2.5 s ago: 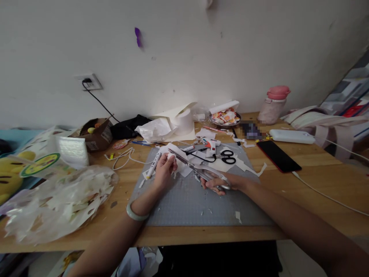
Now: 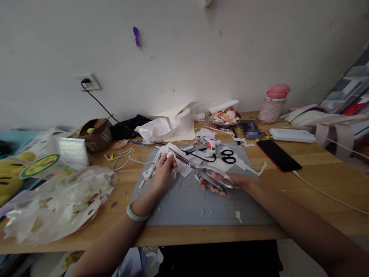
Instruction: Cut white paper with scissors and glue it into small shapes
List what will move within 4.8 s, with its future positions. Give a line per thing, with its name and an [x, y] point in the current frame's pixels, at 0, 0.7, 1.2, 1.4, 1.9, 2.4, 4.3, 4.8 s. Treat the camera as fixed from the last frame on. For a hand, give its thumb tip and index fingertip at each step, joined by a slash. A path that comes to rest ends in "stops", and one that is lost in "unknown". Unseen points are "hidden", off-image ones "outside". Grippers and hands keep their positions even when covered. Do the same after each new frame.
right hand: [213, 175]/[202, 185] [209, 188]/[204, 185] [208, 179]/[203, 184] [218, 174]/[201, 187] [217, 176]/[204, 186] [211, 180]/[206, 186] [206, 181]/[206, 188] [211, 172]/[203, 185]

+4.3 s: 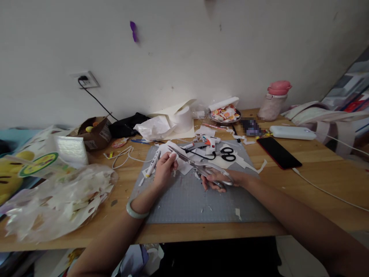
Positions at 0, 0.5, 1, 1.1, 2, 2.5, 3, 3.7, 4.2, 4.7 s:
right hand: [206, 179]/[206, 185] [211, 170]/[203, 182] [209, 165]/[201, 182] [209, 164]/[200, 182] [208, 169]/[203, 187] [206, 170]/[205, 188] [209, 171]/[206, 186] unknown

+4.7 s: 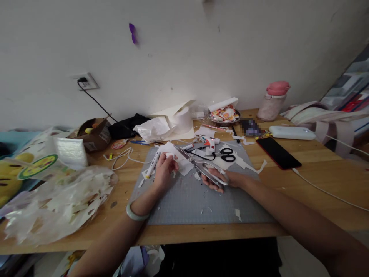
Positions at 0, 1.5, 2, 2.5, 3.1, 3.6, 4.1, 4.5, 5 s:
right hand: [207, 170]/[207, 184] [210, 182]/[205, 184] [212, 168]/[201, 186] [213, 175]/[199, 181] [216, 175]/[199, 182] [215, 176]/[199, 182] [215, 175]/[198, 182] [212, 176]/[198, 182] [213, 178]/[202, 183]

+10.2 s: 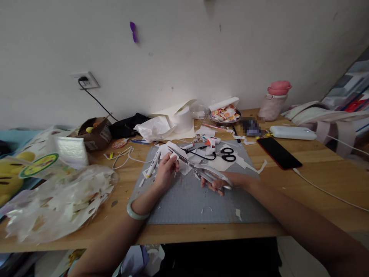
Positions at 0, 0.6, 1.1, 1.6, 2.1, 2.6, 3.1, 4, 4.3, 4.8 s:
small white paper cutout: hidden hidden [197, 174] [201, 169] [199, 172] [197, 171] [197, 171] [191, 166] [190, 164] [188, 163]
white hot glue gun: [210, 140] [210, 140] [210, 140] [210, 140] [210, 140] [210, 140] [210, 140] [210, 140] [214, 142] [230, 135]
left hand: [177, 156]/[174, 162] [183, 161]/[182, 166] [194, 177]/[201, 169] [194, 179]/[201, 163] [197, 179]/[200, 174] [199, 178]/[195, 173] [196, 176]/[195, 176] [193, 166]/[190, 169] [192, 165]/[189, 168] [189, 164]/[186, 167]
right hand: [208, 187]/[203, 187] [203, 185]/[201, 181] [208, 166]/[209, 167] [201, 170]/[203, 173] [200, 172]/[201, 176] [200, 172]/[204, 182] [199, 174]/[200, 181] [213, 152]/[209, 146] [213, 151]/[213, 149] [225, 145]/[225, 140]

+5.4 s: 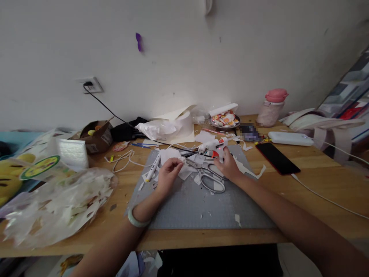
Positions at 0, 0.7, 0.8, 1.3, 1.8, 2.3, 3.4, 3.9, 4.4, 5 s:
white hot glue gun: [213, 145] [210, 147] [210, 147] [208, 148] [208, 149] [208, 149] [207, 149] [206, 152] stops
right hand: [214, 158]/[217, 151] [209, 159]/[214, 153] [209, 159]/[213, 153] [210, 158]/[213, 155] [210, 158]/[213, 155] [211, 158]/[213, 155] [211, 159]/[212, 155] [211, 159]/[211, 155] stops

